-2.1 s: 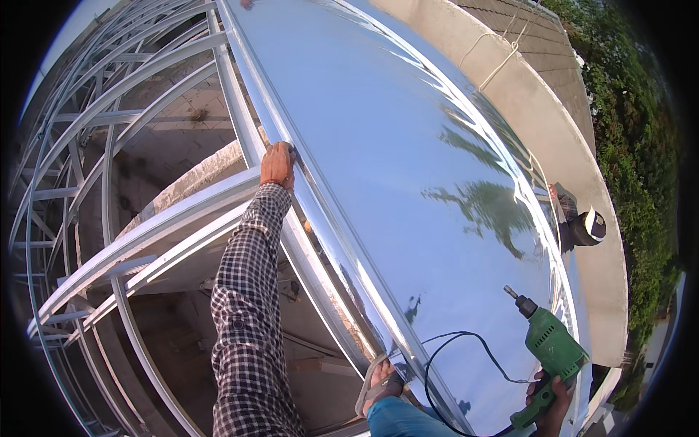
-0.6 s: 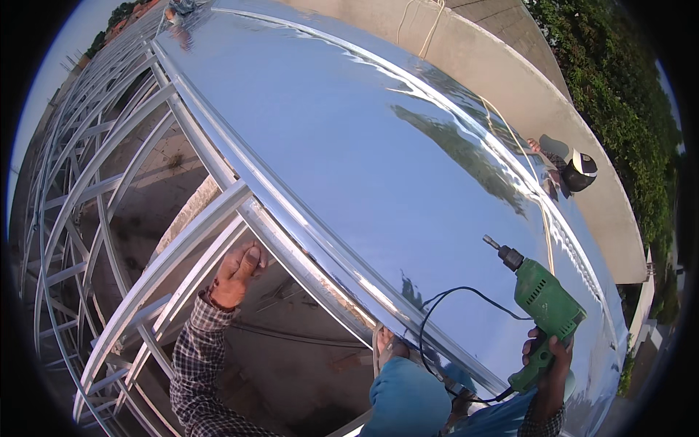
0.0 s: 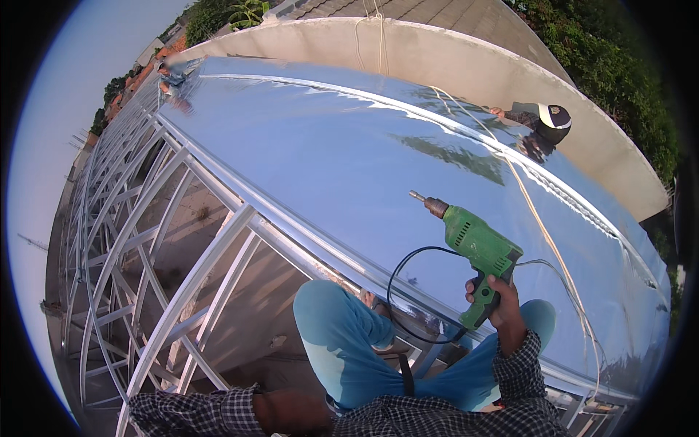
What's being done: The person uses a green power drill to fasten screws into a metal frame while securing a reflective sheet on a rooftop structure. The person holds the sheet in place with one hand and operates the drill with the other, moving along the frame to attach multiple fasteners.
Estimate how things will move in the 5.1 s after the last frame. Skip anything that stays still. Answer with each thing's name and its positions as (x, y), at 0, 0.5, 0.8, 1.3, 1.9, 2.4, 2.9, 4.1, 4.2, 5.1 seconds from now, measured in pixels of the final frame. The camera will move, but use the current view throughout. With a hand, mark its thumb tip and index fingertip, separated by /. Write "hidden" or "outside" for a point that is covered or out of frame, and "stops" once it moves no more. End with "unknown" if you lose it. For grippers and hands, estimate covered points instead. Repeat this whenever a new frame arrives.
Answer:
green power drill: (477, 240) (500, 242) (514, 245) (505, 255) (496, 259) (465, 291) (465, 292) (478, 221) (476, 220) (424, 189)
small blue screw: hidden hidden hidden hidden (299, 315) (334, 251) (354, 235) (425, 151) (424, 153) (353, 169)
left hand: (313, 422)/(320, 417) outside outside (401, 354)/(399, 362) (303, 304)/(317, 296) (323, 249)/(340, 246) (339, 227)/(359, 237) (266, 214)/(267, 223) (277, 212)/(278, 220) (273, 213)/(280, 219)
right hand: (491, 274)/(485, 255) (507, 283)/(495, 258) (516, 293)/(503, 260) (517, 302)/(499, 282) (514, 310)/(493, 286) (484, 337)/(467, 303) (462, 330)/(469, 290) (484, 264)/(473, 254) (482, 261)/(472, 251) (435, 219)/(433, 207)

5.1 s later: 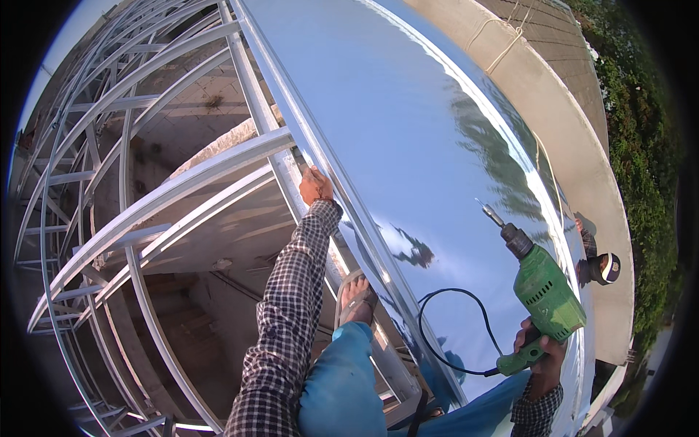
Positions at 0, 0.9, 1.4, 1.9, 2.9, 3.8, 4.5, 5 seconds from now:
green power drill: (545, 292) (316, 79) (310, 80) hidden hidden hidden hidden hidden
small blue screw: (478, 201) (291, 125) (290, 135) hidden hidden hidden hidden hidden
left hand: (313, 165)/(316, 175) (329, 165)/(330, 172) (330, 164)/(330, 177) (327, 167)/(328, 175) (327, 166)/(327, 174) (328, 167)/(327, 178) stops
right hand: (544, 337)/(537, 312) (322, 83)/(327, 75) (316, 79)/(320, 75) unknown

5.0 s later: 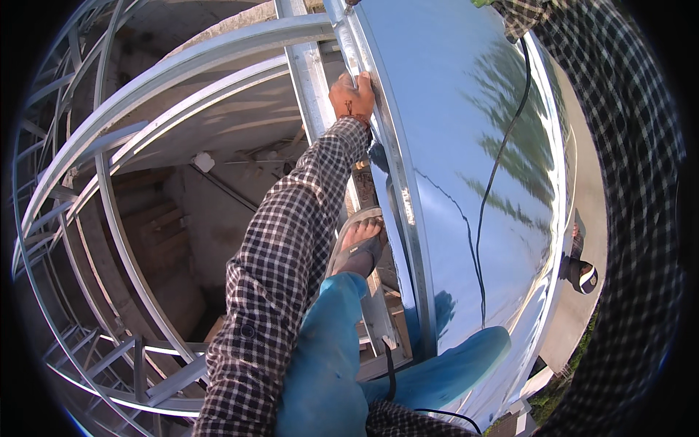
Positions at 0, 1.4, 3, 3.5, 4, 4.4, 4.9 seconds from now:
green power drill: hidden hidden (543, 387) (538, 427) outside outside (508, 435)
small blue screw: hidden hidden hidden outside outside (552, 383) (525, 391)
left hand: (363, 72)/(355, 86) (361, 72)/(355, 83) outside outside outside (557, 386)/(554, 375) (532, 392)/(525, 385)

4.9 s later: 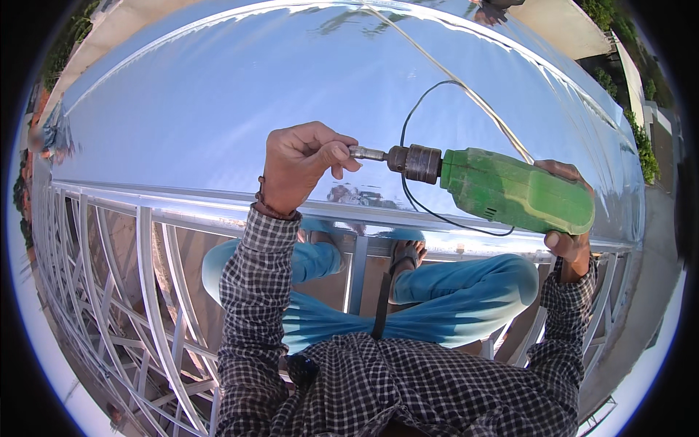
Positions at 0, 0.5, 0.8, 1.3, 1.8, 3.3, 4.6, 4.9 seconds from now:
green power drill: (511, 191) (501, 180) (552, 159) (527, 150) (555, 153) (416, 217) (369, 200) (360, 198)
small blue screw: (348, 151) (373, 97) (390, 62) (419, 7) hidden (344, 230) (342, 226) hidden
left hand: (345, 141)/(349, 145) (332, 93)/(375, 93) (346, 216)/(349, 224) (345, 210)/(343, 218) (355, 213)/(350, 222) (358, 208)/(357, 219) (359, 207)/(354, 214) (362, 203)/(357, 210)
right hand: (550, 235)/(544, 167) (539, 237)/(505, 187) (582, 217)/(537, 170) (563, 206)/(524, 167) (582, 207)/(545, 173) (434, 231)/(425, 199) (378, 213)/(382, 182) (369, 211)/(370, 181)

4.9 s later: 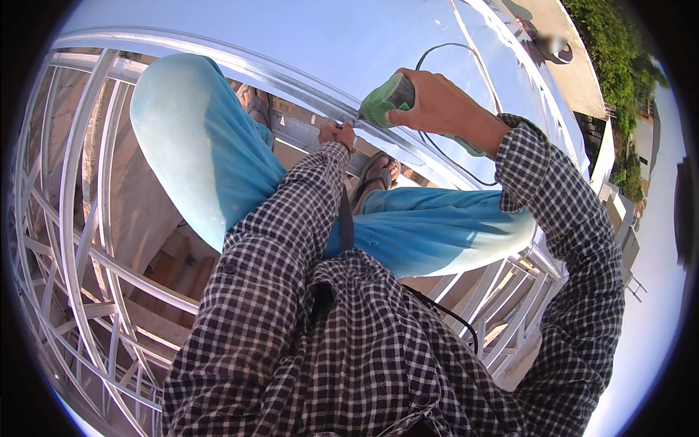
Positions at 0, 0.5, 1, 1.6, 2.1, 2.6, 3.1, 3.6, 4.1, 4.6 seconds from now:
green power drill: (387, 101) (396, 104) (393, 102) (395, 106) (397, 106) (399, 111) (402, 117) (402, 115) (406, 114) (397, 114)
left hand: (351, 121)/(337, 128) (356, 127)/(346, 134) stops
right hand: (395, 116)/(402, 90) (404, 120)/(411, 89) (404, 119)/(411, 90) (405, 121)/(412, 85) (408, 122)/(412, 90) (410, 128)/(412, 97) (415, 134)/(414, 100) (416, 134)/(415, 102) (417, 133)/(417, 103) (413, 134)/(411, 103)

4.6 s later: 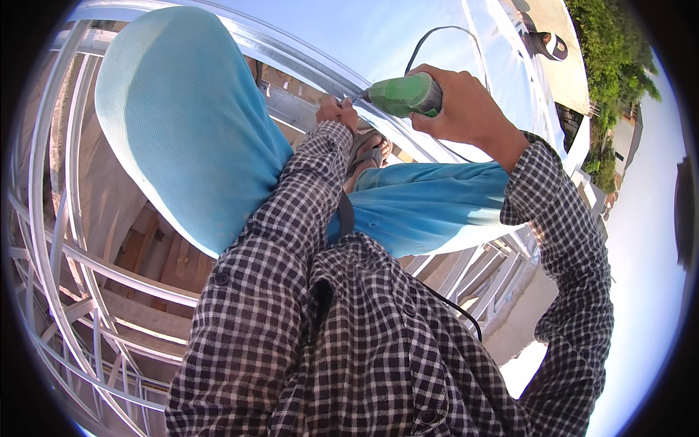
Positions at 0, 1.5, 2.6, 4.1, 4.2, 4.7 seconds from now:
green power drill: (403, 95) (522, 104) (541, 265) (447, 247) (450, 255) (468, 307)
left hand: (346, 102)/(337, 109) (341, 91)/(338, 101) (300, 101)/(308, 86) (266, 99)/(279, 76) (305, 104)/(318, 82) (364, 113)/(381, 97)
right hand: (419, 118)/(417, 85) (529, 133)/(531, 114) (552, 281)/(558, 262) (447, 262)/(442, 244) (449, 269)/(445, 251) (461, 325)/(463, 306)

